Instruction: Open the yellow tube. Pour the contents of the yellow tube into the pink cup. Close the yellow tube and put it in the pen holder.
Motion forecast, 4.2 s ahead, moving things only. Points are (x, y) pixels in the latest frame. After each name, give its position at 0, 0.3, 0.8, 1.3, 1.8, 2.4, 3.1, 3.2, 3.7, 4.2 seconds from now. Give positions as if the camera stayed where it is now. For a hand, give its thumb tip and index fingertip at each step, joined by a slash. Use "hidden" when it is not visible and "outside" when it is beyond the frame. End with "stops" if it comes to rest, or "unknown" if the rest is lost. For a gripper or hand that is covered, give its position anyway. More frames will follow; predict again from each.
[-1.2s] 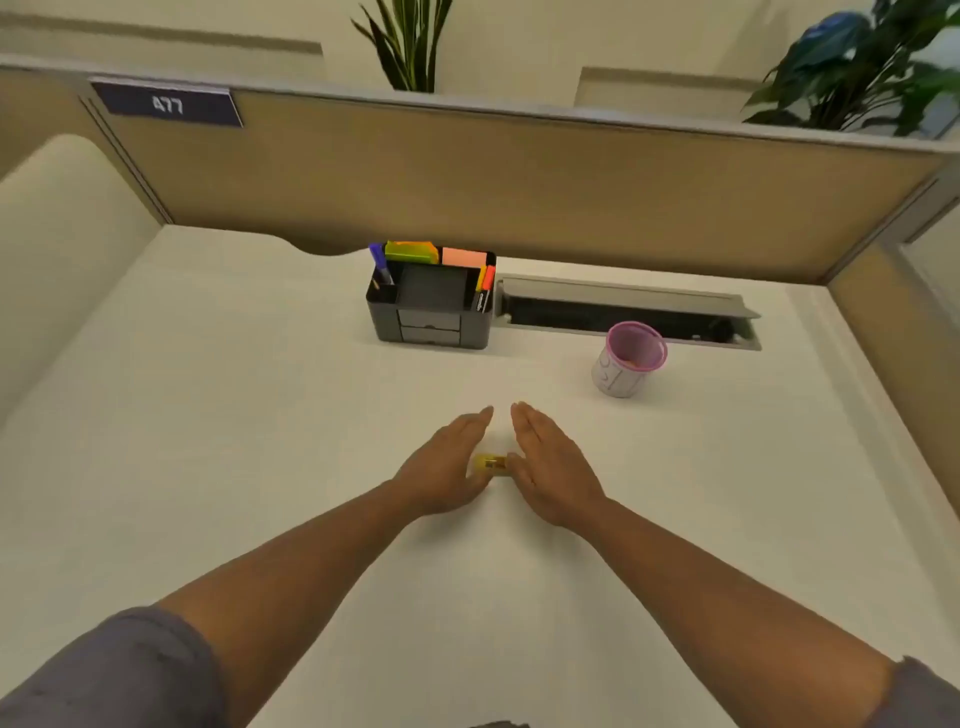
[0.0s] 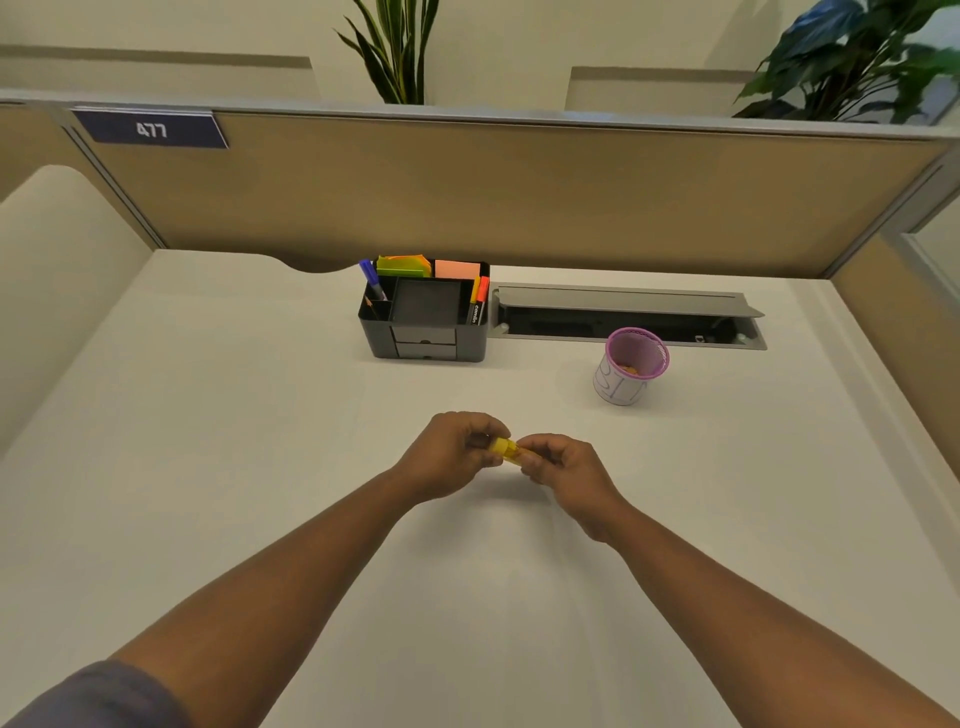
yellow tube: (518, 453) (521, 449) (543, 422) (661, 359) (656, 363) (657, 335) (648, 337) (648, 337) (601, 382) (524, 429)
yellow tube cap: (499, 446) (502, 438) (501, 422) (505, 420) (511, 434) (511, 434) (510, 434) (509, 435) (506, 411) (495, 425)
left hand: (496, 461)/(506, 440) (500, 451)/(508, 430) (505, 436)/(502, 420) (511, 424)/(508, 424) (512, 439)/(512, 434) (512, 441)/(512, 436) (512, 441)/(512, 434) (512, 441)/(512, 434) (508, 420)/(513, 402) (496, 438)/(497, 415)
right hand: (521, 457)/(514, 447) (525, 450)/(519, 441) (551, 436)/(545, 423) (661, 367)/(669, 349) (657, 360)/(662, 347) (651, 338)/(675, 321) (654, 332)/(656, 319) (654, 334)/(657, 324) (620, 382)/(629, 373) (547, 428)/(548, 417)

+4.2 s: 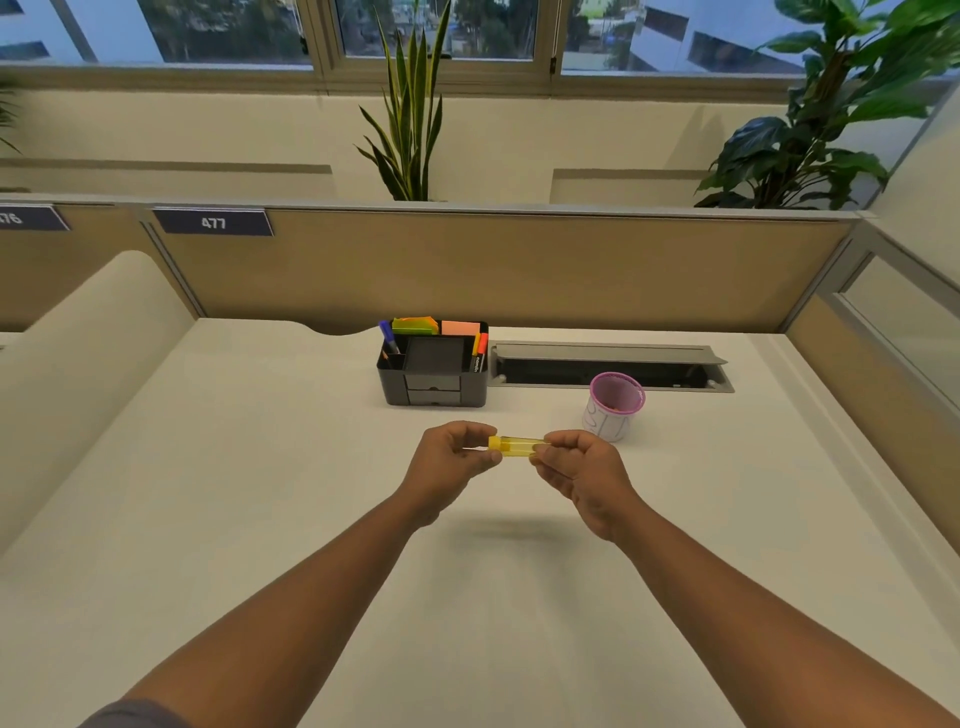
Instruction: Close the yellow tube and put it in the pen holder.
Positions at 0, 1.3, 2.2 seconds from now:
yellow tube: (521, 447) (491, 414) (435, 367)
yellow tube cap: (497, 444) (469, 410) (419, 365)
left hand: (497, 457)/(498, 438) (452, 454)/(452, 430) (442, 439)/(447, 432)
right hand: (540, 449)/(541, 441) (501, 427)/(496, 412) (449, 372)/(447, 358)

